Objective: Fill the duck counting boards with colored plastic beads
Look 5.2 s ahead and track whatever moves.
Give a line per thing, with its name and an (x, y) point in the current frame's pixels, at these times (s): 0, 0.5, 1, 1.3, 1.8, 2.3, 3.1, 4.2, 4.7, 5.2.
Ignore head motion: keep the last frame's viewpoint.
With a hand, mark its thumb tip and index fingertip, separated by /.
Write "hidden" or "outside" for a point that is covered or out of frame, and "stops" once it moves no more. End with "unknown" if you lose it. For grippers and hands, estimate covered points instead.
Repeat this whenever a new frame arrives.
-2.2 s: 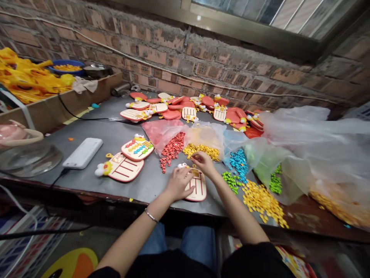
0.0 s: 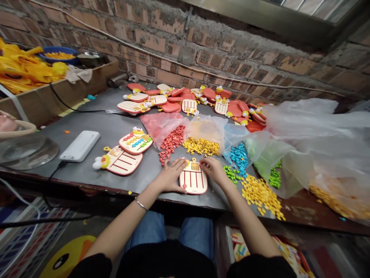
right hand: (201, 164)/(198, 164) (201, 172)/(199, 173) (183, 177)/(183, 175) (176, 153)/(175, 152) (194, 157)/(193, 156) (202, 167)/(199, 168) (194, 171)/(193, 170) (189, 154)/(186, 153) (209, 160)/(207, 160) (202, 170)/(199, 169)

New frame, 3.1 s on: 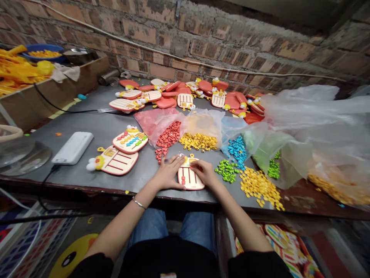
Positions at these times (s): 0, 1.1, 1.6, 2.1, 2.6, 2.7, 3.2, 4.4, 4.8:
right hand: (192, 167)/(190, 166) (185, 150)/(183, 149) (206, 155)/(205, 155) (200, 166)/(197, 165) (191, 163)/(188, 159) (197, 153)/(196, 152) (202, 152)/(198, 151) (202, 167)/(197, 165) (194, 168)/(190, 167)

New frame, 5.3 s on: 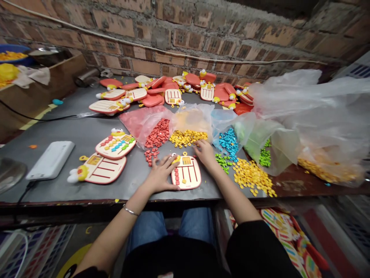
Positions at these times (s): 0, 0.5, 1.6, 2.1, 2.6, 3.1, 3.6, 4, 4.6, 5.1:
left hand: (180, 189)/(181, 163) (181, 189)/(181, 163) (180, 189)/(181, 162) (181, 189)/(181, 163) (181, 189)/(181, 164) (181, 190)/(181, 164) (180, 191)/(182, 164) (182, 180)/(181, 165) (181, 180)/(181, 166) (178, 186)/(181, 166)
right hand: (194, 148)/(191, 148) (194, 157)/(191, 158) (187, 145)/(185, 145) (183, 146)/(182, 147) (194, 158)/(192, 161) (195, 165)/(193, 165) (186, 170)/(184, 166) (179, 145)/(176, 145) (195, 159)/(194, 159) (191, 167)/(190, 166)

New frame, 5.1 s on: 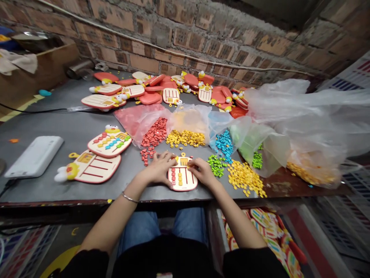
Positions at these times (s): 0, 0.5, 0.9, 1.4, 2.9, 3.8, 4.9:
blue plastic bead: hidden hidden hidden hidden (191, 170) (198, 184) (198, 184)
left hand: (175, 186)/(178, 166) (175, 190)/(181, 166) (177, 194)/(186, 168) (177, 193)/(185, 168) (178, 191)/(187, 166) stops
right hand: (188, 167)/(187, 167) (212, 154)/(210, 153) (219, 150)/(216, 148) (221, 154)/(217, 154) (191, 169)/(187, 168) (222, 156)/(219, 153) (191, 168)/(188, 169)

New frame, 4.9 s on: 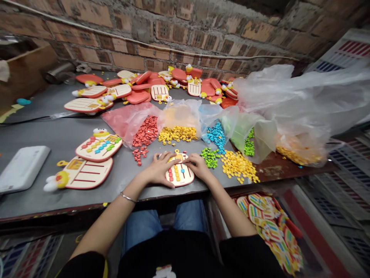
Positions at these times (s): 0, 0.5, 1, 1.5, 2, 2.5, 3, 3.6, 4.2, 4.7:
right hand: (185, 163)/(182, 164) (219, 152)/(217, 150) (223, 154)/(220, 150) (221, 154)/(220, 152) (214, 152)/(213, 152) (185, 157)/(184, 159) (183, 164)/(182, 167) (224, 156)/(223, 154) (187, 155)/(184, 156) (184, 163)/(181, 164)

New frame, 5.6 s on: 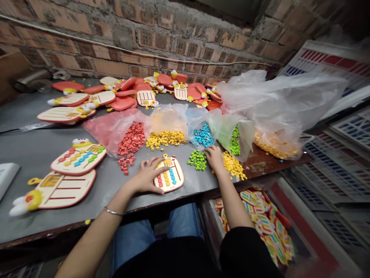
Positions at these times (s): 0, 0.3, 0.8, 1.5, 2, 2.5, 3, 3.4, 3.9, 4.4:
green plastic bead: hidden hidden hidden (173, 162) (180, 179) stops
right hand: (206, 151)/(204, 151) (203, 149)/(200, 150) (175, 163)/(173, 165) (173, 160)/(171, 162) (192, 152)/(190, 153) (175, 162)/(174, 163) (188, 152)/(185, 152) (173, 158)/(172, 159) (213, 161)/(211, 162) (205, 166)/(203, 168)

